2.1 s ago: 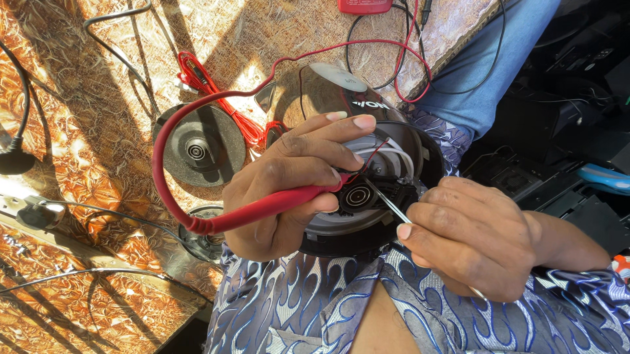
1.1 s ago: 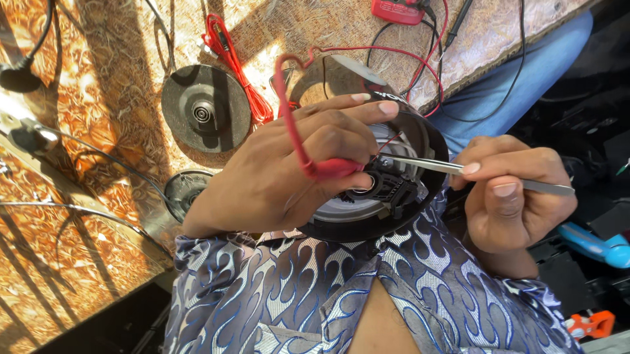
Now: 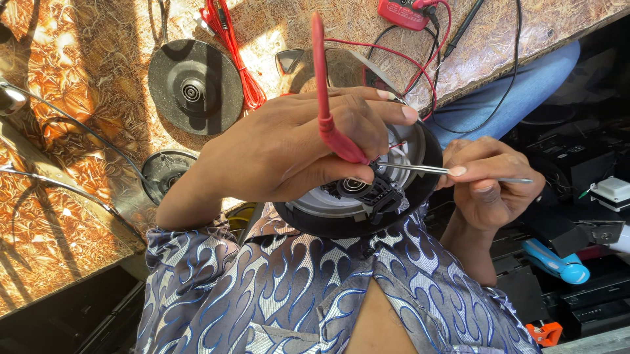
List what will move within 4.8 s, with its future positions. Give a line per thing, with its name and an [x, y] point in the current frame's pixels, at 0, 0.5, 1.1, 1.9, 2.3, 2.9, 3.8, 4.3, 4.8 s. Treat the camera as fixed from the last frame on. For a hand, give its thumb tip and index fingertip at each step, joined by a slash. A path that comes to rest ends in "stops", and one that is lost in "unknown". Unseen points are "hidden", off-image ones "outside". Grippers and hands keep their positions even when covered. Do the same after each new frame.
steel electric kettle with open bottom: [354, 148] [360, 152] [373, 154] [392, 149] [405, 143] [405, 134] [390, 147] [392, 143] [390, 151]
red multimeter probe: [344, 146] [365, 165] [381, 198] [396, 234] [389, 232] [402, 234] [383, 239] [392, 234] [386, 223]
metal tweezers: [451, 172] [444, 198] [435, 222] [440, 222] [437, 218] [438, 211] [428, 222] [433, 218] [436, 219]
left hand: [370, 177]/[374, 147] [379, 192]/[375, 161] [388, 183]/[397, 167] [411, 195]/[397, 181] [414, 202]/[393, 181] [415, 182]/[399, 175] [407, 200]/[384, 185] [401, 184]/[387, 177] [406, 191]/[390, 177]
right hand: [479, 185]/[456, 172] [461, 218]/[443, 199] [439, 247]/[418, 212] [440, 244]/[421, 209] [436, 240]/[417, 206] [435, 233]/[419, 201] [426, 240]/[412, 210] [431, 234]/[413, 205] [436, 234]/[416, 205]

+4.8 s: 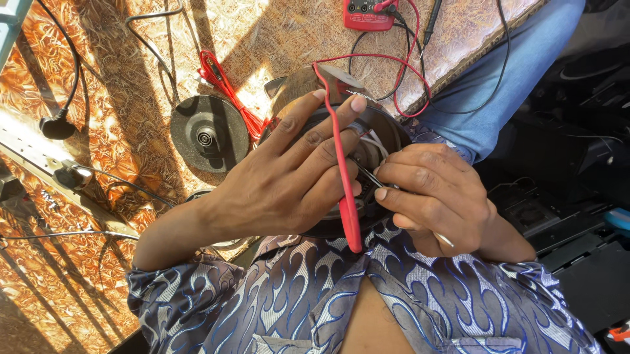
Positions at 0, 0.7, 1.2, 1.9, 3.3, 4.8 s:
steel electric kettle with open bottom: [337, 149] [321, 178] [322, 175] [323, 171] [292, 135] [303, 158]
red multimeter probe: [348, 216] [310, 197] [328, 198] [333, 204] [367, 207] [267, 166]
metal tweezers: [402, 204] [410, 230] [380, 236] [380, 235] [418, 256] [425, 174]
left hand: [357, 183]/[347, 173] [338, 206]/[341, 182] [348, 207]/[349, 182] [347, 201]/[354, 179] [337, 193]/[364, 174] [301, 175]/[318, 144]
right hand: [401, 219]/[382, 195] [446, 258]/[418, 222] [393, 247]/[380, 215] [392, 251]/[378, 214] [418, 268]/[413, 226] [409, 187]/[422, 181]

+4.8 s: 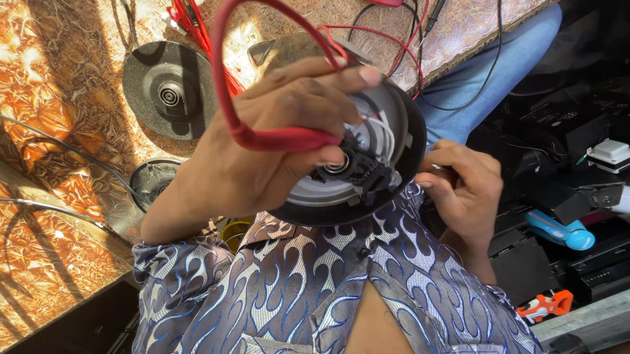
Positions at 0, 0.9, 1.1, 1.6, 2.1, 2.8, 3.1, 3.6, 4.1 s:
steel electric kettle with open bottom: [340, 136] [344, 159] [344, 150] [355, 149] [330, 150] [340, 156] [344, 154] [338, 152] [340, 161]
red multimeter probe: [292, 140] [271, 164] [251, 151] [251, 150] [266, 147] [296, 155] [309, 173] [315, 172] [310, 190]
metal tweezers: [440, 169] [353, 32] [361, 36] [356, 38] stops
black multimeter probe: [436, 12] [436, 12] [436, 12] outside [563, 105] [466, 210] [459, 208] [453, 205] [454, 204]
left hand: [340, 156]/[356, 121] [322, 173]/[325, 155] [316, 165]/[319, 143] [310, 162]/[307, 136] [303, 162]/[315, 137] [331, 172]/[345, 145] [343, 193]/[349, 168] [347, 189]/[343, 159] [341, 213]/[341, 177]
right hand: [418, 181]/[422, 176] [360, 49]/[354, 25] [374, 45]/[372, 33] [425, 7]/[443, 12] [567, 109]/[563, 96] [425, 205]/[435, 186] [414, 198]/[425, 182] [407, 194]/[419, 180] [401, 194]/[398, 167]

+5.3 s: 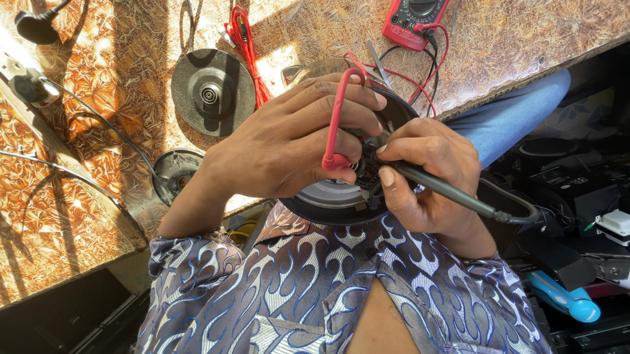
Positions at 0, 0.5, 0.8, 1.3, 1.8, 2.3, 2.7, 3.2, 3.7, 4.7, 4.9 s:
steel electric kettle with open bottom: [349, 145] [347, 145] [350, 144] [347, 144] [349, 144] [361, 137] [356, 140] stops
red multimeter probe: [337, 161] [335, 163] [334, 161] [332, 163] [332, 161] [322, 158] [319, 155] [319, 155] stops
black multimeter probe: [436, 185] [439, 184] [441, 182] [446, 182] [438, 182] [463, 191] [449, 199] [455, 204] [455, 207] [459, 204] [467, 221]
left hand: [353, 178]/[356, 155] [353, 175]/[354, 156] [352, 174]/[356, 153] [351, 176]/[355, 154] [351, 176]/[355, 155] [350, 170]/[349, 152] [351, 165]/[350, 151] [350, 170]/[349, 151] stops
right hand: [385, 168]/[385, 153] [385, 166]/[385, 153] [386, 165]/[385, 150] [389, 166]/[388, 152] [384, 165]/[385, 152] [423, 188]/[425, 174] [415, 188]/[406, 181] [416, 191]/[405, 189] [413, 193]/[407, 190] [422, 189]/[415, 189] [429, 212]/[407, 212]

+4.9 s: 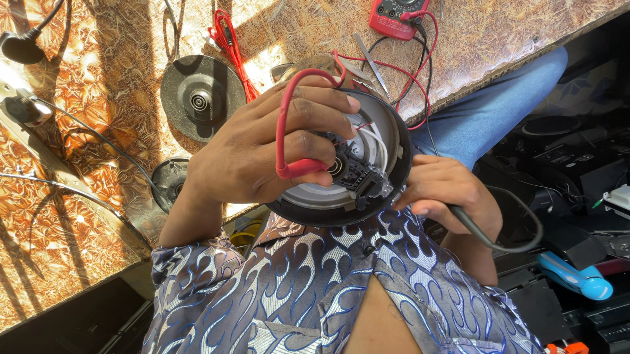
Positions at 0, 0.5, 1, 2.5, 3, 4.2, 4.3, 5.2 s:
steel electric kettle with open bottom: [339, 147] [338, 146] [338, 146] [343, 138] [353, 134] stops
red multimeter probe: [302, 167] [303, 171] [299, 170] [302, 183] [319, 202] [326, 187] stops
black multimeter probe: [460, 215] [451, 213] [454, 212] [448, 212] [452, 215] [435, 209] [435, 210] [429, 216]
left hand: [329, 180]/[329, 161] [332, 182]/[331, 161] [327, 180]/[328, 161] [343, 179]/[338, 158] [361, 187]/[358, 168] [364, 174]/[364, 151] [364, 175]/[364, 152] [362, 171]/[356, 149]
right hand: [419, 210]/[400, 209] [409, 197]/[404, 197] [412, 197]/[399, 197] [404, 196]/[405, 202] [409, 194]/[411, 201] [385, 200]/[408, 214] [385, 201]/[400, 213] [379, 202]/[408, 215]

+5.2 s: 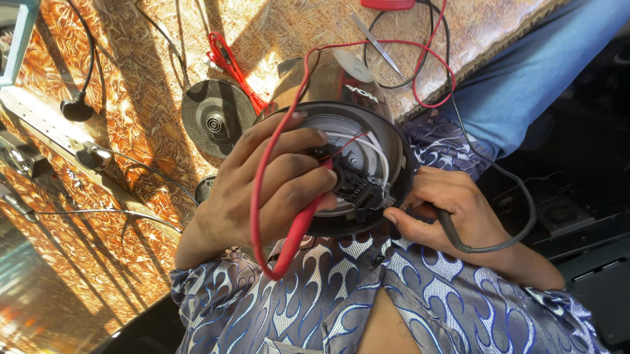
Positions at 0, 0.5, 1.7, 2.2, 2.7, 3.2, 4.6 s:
steel electric kettle with open bottom: [337, 150] [337, 147] [328, 158] [306, 173] [300, 167] [297, 186] [295, 170]
red multimeter probe: [298, 228] [292, 215] [244, 210] [248, 221] [254, 233] [231, 236] [275, 250]
black multimeter probe: [445, 221] [441, 222] [450, 204] [490, 198] [469, 180] [460, 199] [449, 196]
left hand: [336, 202]/[327, 179] [331, 198]/[329, 175] [285, 204]/[297, 180] [278, 223]/[298, 204] [285, 246]/[301, 225] [266, 245]/[283, 220] [305, 240]/[311, 221]
right hand: [386, 211]/[422, 222] [384, 211]/[410, 219] [394, 204]/[421, 205] [428, 209]/[446, 180] [442, 184]/[431, 142] [416, 211]/[425, 179] [387, 191]/[395, 166]

